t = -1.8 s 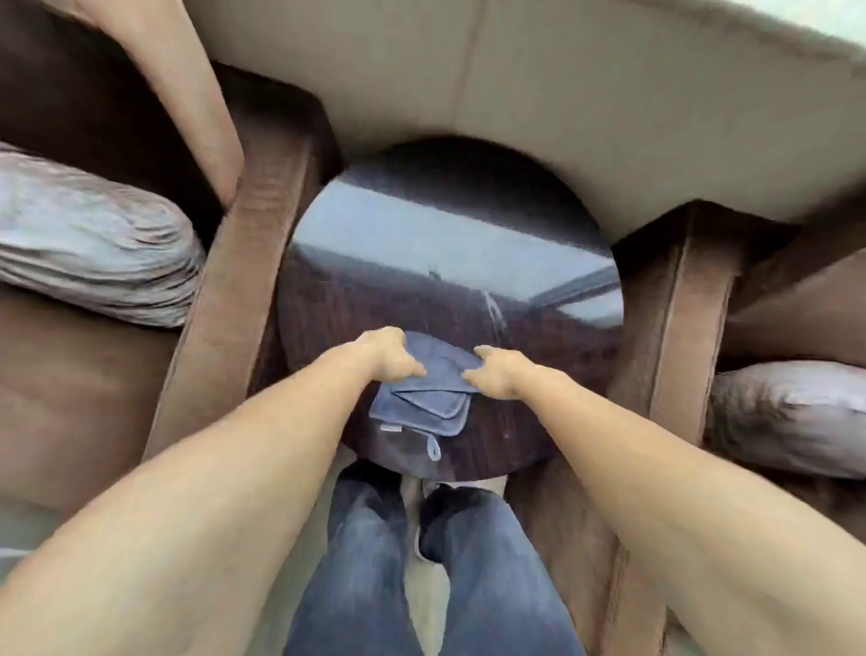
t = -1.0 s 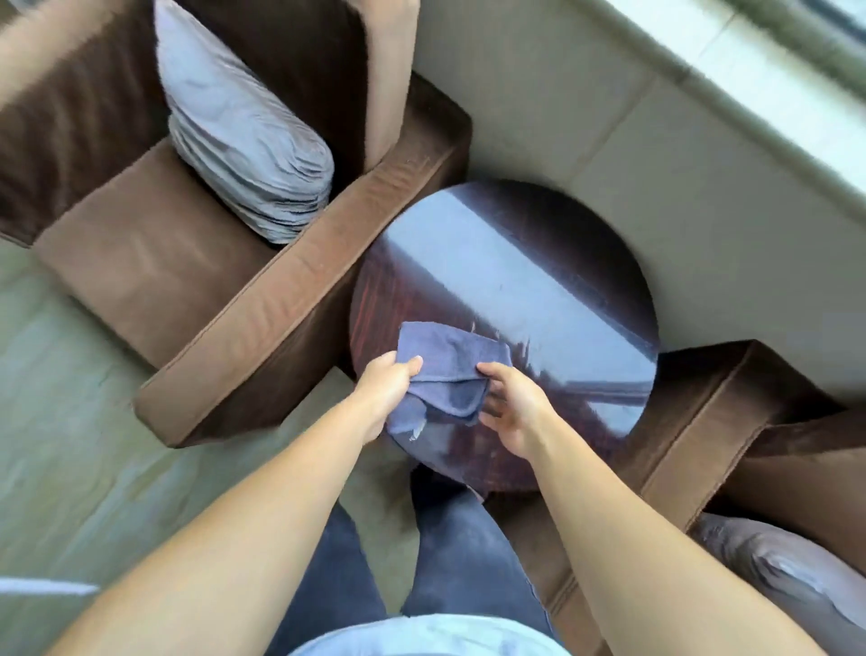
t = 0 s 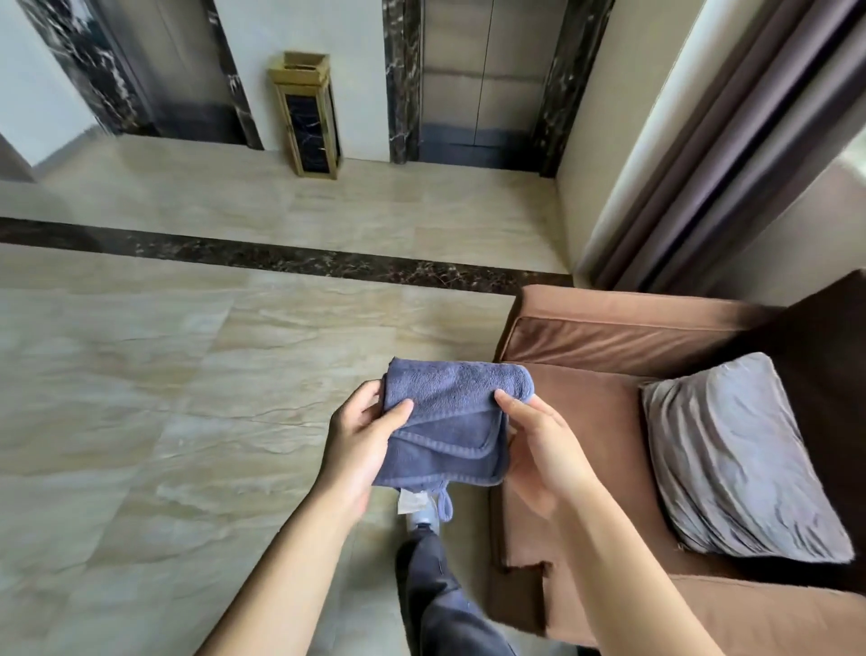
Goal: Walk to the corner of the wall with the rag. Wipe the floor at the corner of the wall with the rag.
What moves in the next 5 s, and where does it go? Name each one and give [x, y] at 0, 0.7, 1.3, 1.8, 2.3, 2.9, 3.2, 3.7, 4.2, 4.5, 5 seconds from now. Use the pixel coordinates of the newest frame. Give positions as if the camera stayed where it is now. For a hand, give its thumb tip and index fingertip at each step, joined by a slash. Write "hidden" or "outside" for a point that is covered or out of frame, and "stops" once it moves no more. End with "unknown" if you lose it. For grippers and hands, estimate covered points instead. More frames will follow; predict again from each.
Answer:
folded blue-gray rag: [447, 422] [502, 164] [546, 91] [566, 138] [552, 252] [551, 229] [551, 257] [550, 227] [549, 221] [548, 215] [545, 199]
left hand: [413, 403]/[413, 391] [486, 150]/[488, 144] [536, 79]/[542, 78] [557, 134]/[561, 131] [547, 252]/[545, 257] [536, 234]/[532, 227] [536, 236]/[532, 229] [534, 232]/[535, 224] [535, 222]/[533, 211] [531, 212]/[533, 203] [529, 193]/[526, 187]
right hand: [495, 400]/[478, 390] [528, 150]/[518, 157] [568, 85]/[562, 87] [580, 137]/[578, 137] [559, 253]/[564, 251] [543, 229]/[550, 225] [541, 259]/[549, 254] [543, 227]/[549, 222] [541, 220]/[548, 215] [539, 213]/[547, 209] [537, 197]/[545, 195]

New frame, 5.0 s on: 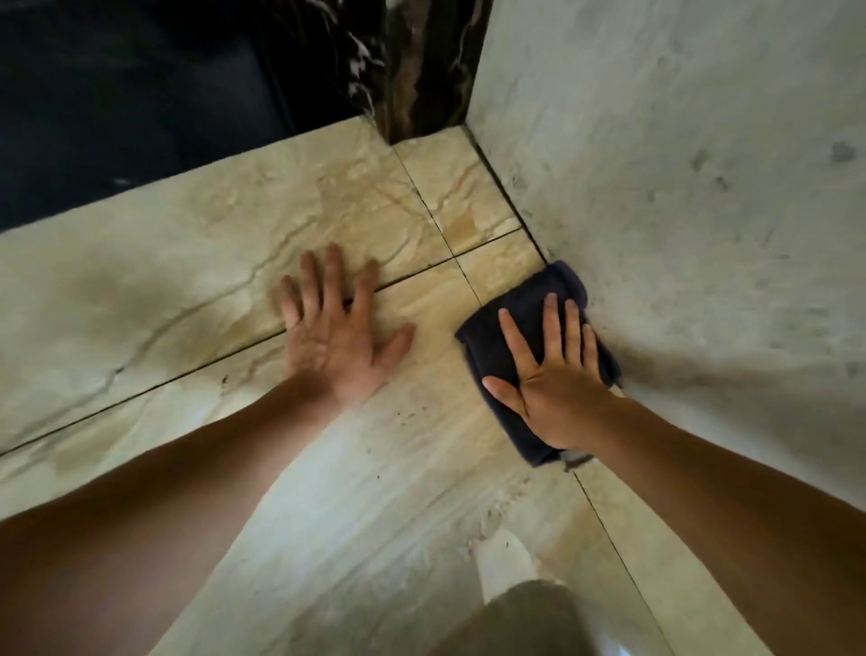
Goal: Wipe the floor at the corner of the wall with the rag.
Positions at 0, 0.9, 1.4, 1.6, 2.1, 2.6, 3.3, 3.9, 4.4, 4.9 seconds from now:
folded blue-gray rag: [536, 360] [453, 213] [524, 356] [443, 256] [375, 273] [200, 37] [195, 17] [236, 41] [374, 213] [387, 221]
left hand: [408, 325]/[368, 264] [400, 309]/[368, 256] [386, 312]/[365, 254] [355, 318]/[345, 267] [217, 206]/[161, 180] [222, 212]/[177, 197] [226, 211]/[180, 200] [223, 217]/[175, 202] [223, 209]/[171, 190] [258, 200]/[192, 189]
right hand: [487, 372]/[508, 305] [403, 216]/[418, 171] [487, 405]/[489, 335] [406, 280]/[396, 231] [336, 276]/[336, 253] [164, 46]/[159, 3] [152, 28]/outside [191, 46]/[189, 6] [341, 234]/[331, 192] [382, 255]/[372, 203]

